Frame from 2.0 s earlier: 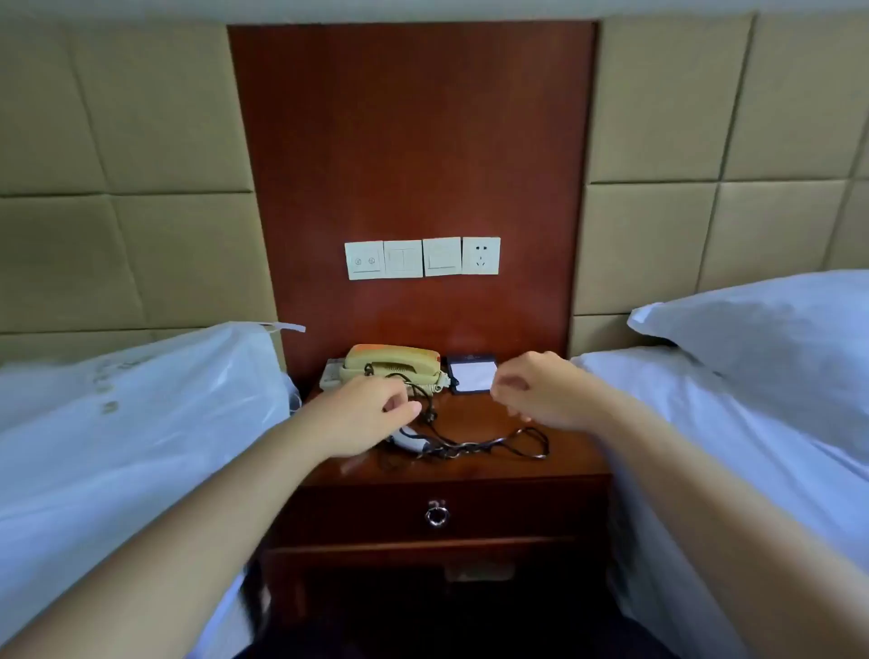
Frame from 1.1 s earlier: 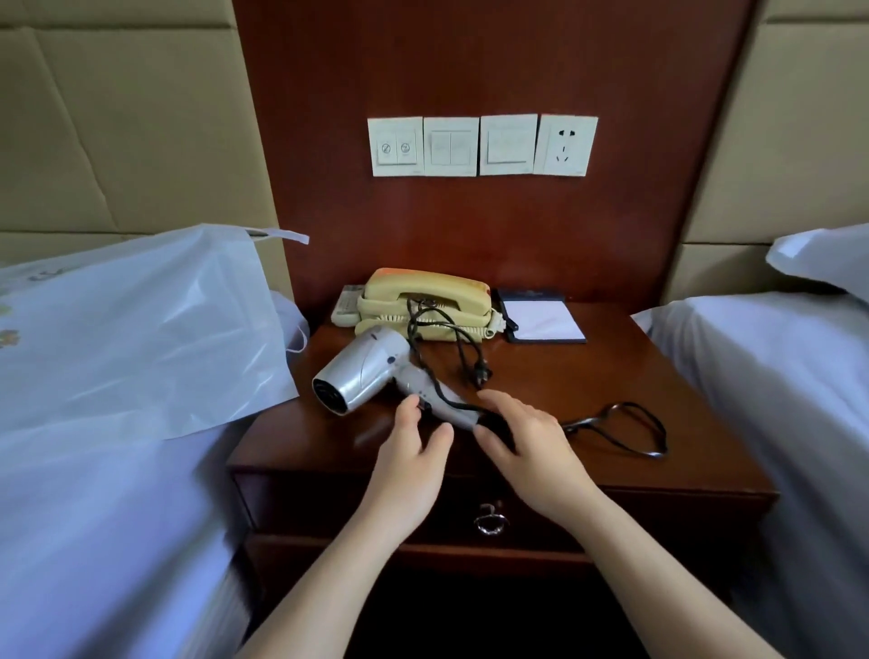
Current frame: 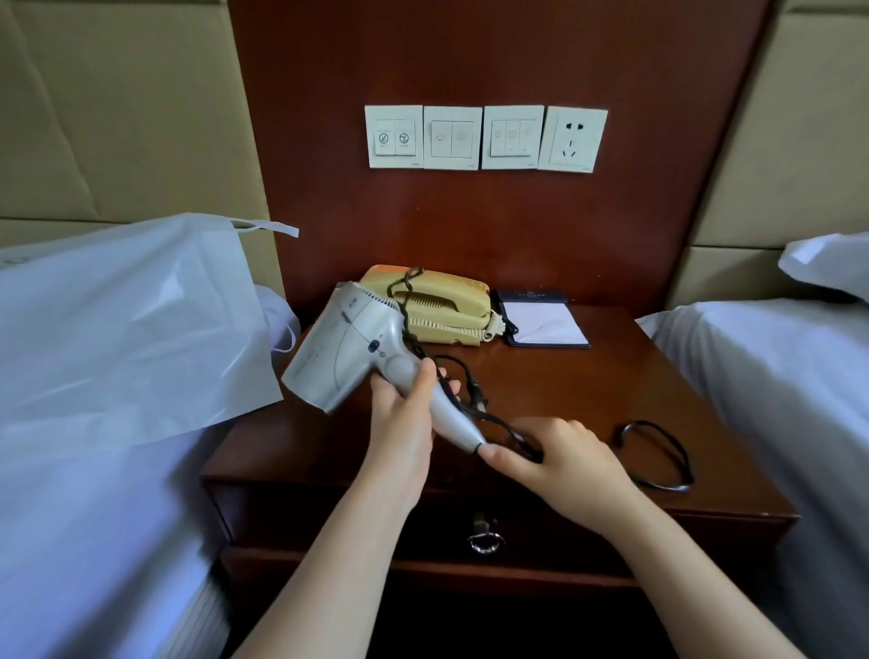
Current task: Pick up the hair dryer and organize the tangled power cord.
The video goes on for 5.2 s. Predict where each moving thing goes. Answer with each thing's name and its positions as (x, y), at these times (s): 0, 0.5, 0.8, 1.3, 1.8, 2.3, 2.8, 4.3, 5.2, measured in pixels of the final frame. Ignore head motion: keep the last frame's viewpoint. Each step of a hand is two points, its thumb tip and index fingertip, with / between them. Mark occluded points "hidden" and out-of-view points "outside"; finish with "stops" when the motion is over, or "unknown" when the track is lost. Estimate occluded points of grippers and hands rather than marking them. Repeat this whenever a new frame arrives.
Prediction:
silver hair dryer with black cord: (384, 355) (303, 371) (327, 359) (329, 358) (348, 348) (292, 332) (296, 319) (348, 298) (501, 425)
left hand: (428, 361)/(418, 349) (344, 355)/(353, 352) (367, 352)/(367, 346) (375, 344)/(365, 336) (396, 337)/(370, 323) (340, 323)/(337, 317) (352, 325)/(347, 324) (390, 336)/(374, 322) (535, 471)/(522, 442)
right hand: (477, 444)/(522, 462) (595, 399)/(607, 403) (555, 438)/(547, 359) (508, 419)/(496, 404) (523, 406)/(524, 421) (535, 391)/(534, 423) (562, 363)/(572, 402) (533, 371)/(576, 422) (494, 387)/(565, 381)

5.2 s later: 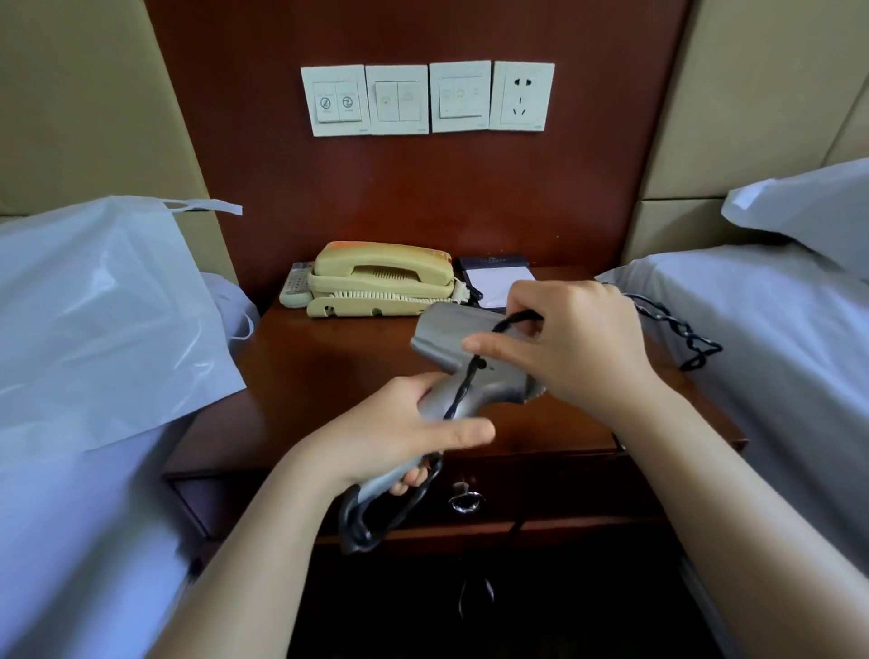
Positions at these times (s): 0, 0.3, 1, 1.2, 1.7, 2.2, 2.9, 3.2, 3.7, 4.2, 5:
silver hair dryer with black cord: (468, 379) (506, 419) (511, 378) (445, 325) (381, 307) (343, 295) (383, 327) (421, 344) (394, 330) (359, 344) (456, 362)
left hand: (506, 422)/(492, 398) (497, 412)/(499, 444) (479, 388)/(519, 454) (437, 375)/(455, 388) (393, 346)/(394, 361) (363, 327)/(359, 331) (396, 381)/(371, 351) (435, 356)/(401, 391) (386, 340)/(362, 356) (348, 350)/(333, 386) (420, 361)/(452, 417)
right hand: (460, 345)/(529, 332) (479, 329)/(556, 345) (549, 361)/(559, 368) (520, 350)/(533, 388) (477, 434)/(483, 448) (483, 440)/(480, 459) (446, 338)/(486, 374) (430, 346)/(453, 383) (479, 378)/(475, 401) (492, 347)/(537, 385) (558, 316)/(570, 363)

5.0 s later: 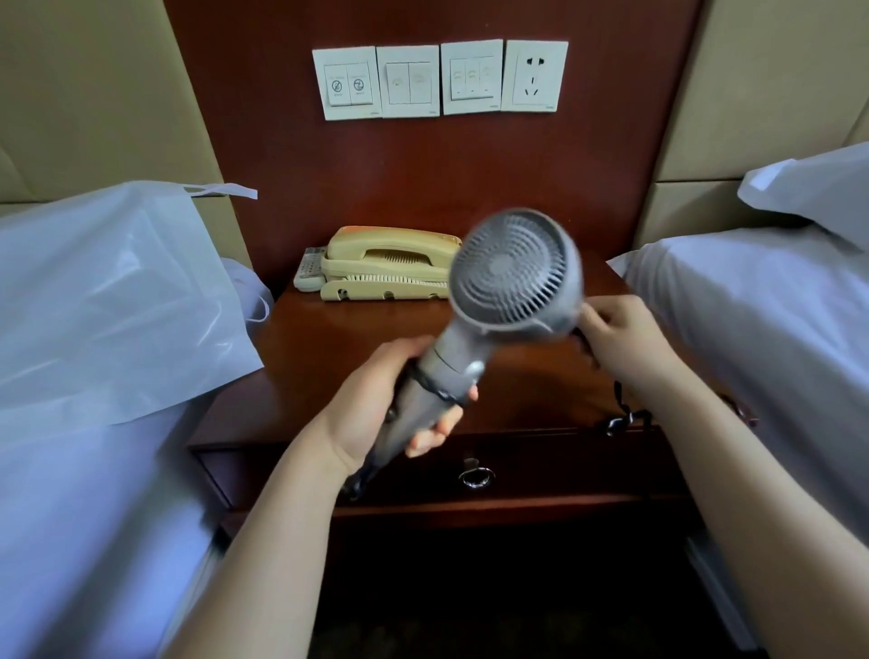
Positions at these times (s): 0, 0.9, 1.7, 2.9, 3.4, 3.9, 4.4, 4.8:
silver hair dryer with black cord: (467, 342) (382, 289) (363, 306) (395, 294) (334, 301) (285, 312) (335, 305) (354, 306)
left hand: (432, 341)/(463, 393) (390, 307)/(396, 319) (374, 324)/(377, 337) (404, 312)/(408, 323) (344, 316)/(352, 334) (299, 325)/(308, 346) (356, 322)/(365, 340) (376, 319)/(386, 336)
right hand: (568, 298)/(580, 345) (539, 309)/(535, 349) (551, 356)/(548, 392) (541, 302)/(576, 352) (594, 305)/(634, 352) (628, 320)/(650, 346) (551, 366)/(520, 345) (508, 367)/(471, 345)

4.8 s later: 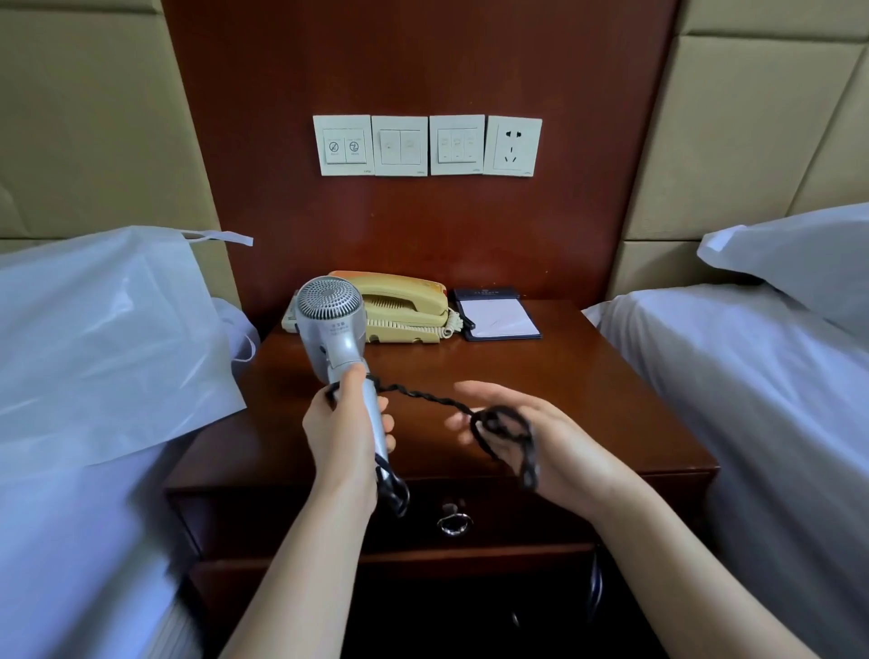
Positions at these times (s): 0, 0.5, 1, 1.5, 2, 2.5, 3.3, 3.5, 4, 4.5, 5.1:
silver hair dryer with black cord: (341, 351) (324, 340) (267, 346) (209, 353) (256, 357) (274, 354) (228, 344) (235, 342) (352, 365) (423, 391) (409, 395)
left hand: (362, 364)/(371, 380) (339, 352)/(349, 370) (282, 361)/(290, 380) (225, 362)/(233, 384) (278, 366)/(289, 382) (294, 363)/(304, 380) (248, 358)/(263, 378) (258, 361)/(263, 377) (361, 389)/(336, 387) (457, 401)/(403, 403) (396, 385)/(386, 382)
right hand: (486, 413)/(451, 391) (458, 393)/(483, 446) (546, 355)/(581, 399) (609, 356)/(625, 411) (558, 427)/(526, 408) (465, 428)/(458, 446) (521, 369)/(569, 412) (518, 379)/(577, 426) (561, 301)/(532, 325) (465, 335)/(450, 361) (546, 303)/(573, 357)

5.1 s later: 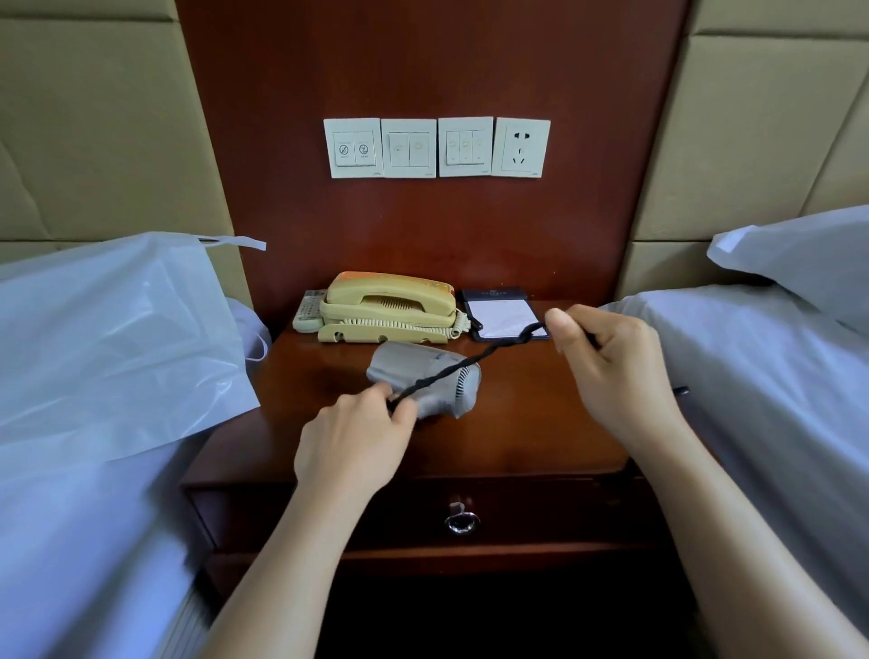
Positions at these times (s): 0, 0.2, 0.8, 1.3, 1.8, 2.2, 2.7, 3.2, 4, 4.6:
silver hair dryer with black cord: (418, 395) (449, 428) (426, 387) (377, 358) (444, 398) (472, 461) (511, 515) (488, 523) (514, 504) (423, 367)
left hand: (405, 386)/(395, 382) (421, 407)/(408, 439) (397, 381)/(418, 420) (347, 380)/(379, 408) (407, 386)/(421, 401) (463, 430)/(450, 477) (487, 445)/(464, 500) (453, 468)/(428, 502) (477, 451)/(460, 493) (383, 369)/(430, 414)
right hand: (552, 308)/(579, 360) (572, 314)/(610, 360) (533, 389)/(559, 433) (468, 473)/(465, 508) (462, 414)/(509, 441) (467, 366)/(490, 391) (412, 428)/(448, 444) (487, 389)/(495, 430) (583, 348)/(590, 397) (537, 380)/(577, 418)

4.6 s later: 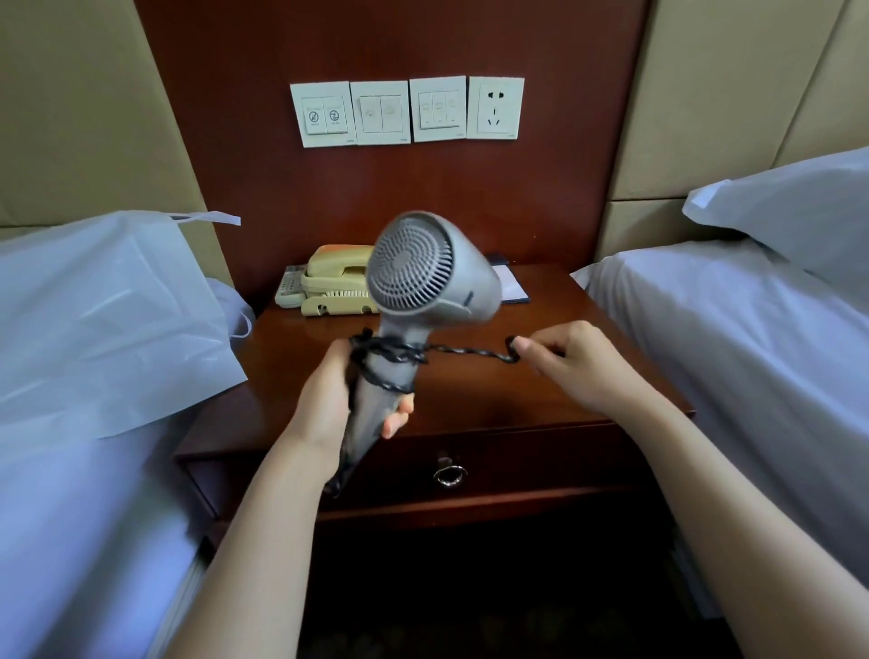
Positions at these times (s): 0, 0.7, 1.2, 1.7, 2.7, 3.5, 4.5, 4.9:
silver hair dryer with black cord: (403, 329) (381, 319) (450, 379) (431, 388) (424, 413) (462, 432) (351, 318) (391, 344)
left hand: (364, 332)/(412, 373) (343, 356)/(386, 370) (405, 361)/(417, 386) (386, 370)/(407, 403) (448, 391)/(412, 414) (431, 408)/(434, 470) (318, 317)/(359, 352) (371, 347)/(383, 349)
right hand: (515, 337)/(554, 370) (547, 432)/(589, 465) (517, 492)/(519, 522) (465, 388)/(472, 423) (394, 367)/(432, 403) (506, 310)/(551, 349) (410, 433)/(441, 458) (404, 378)/(435, 409)

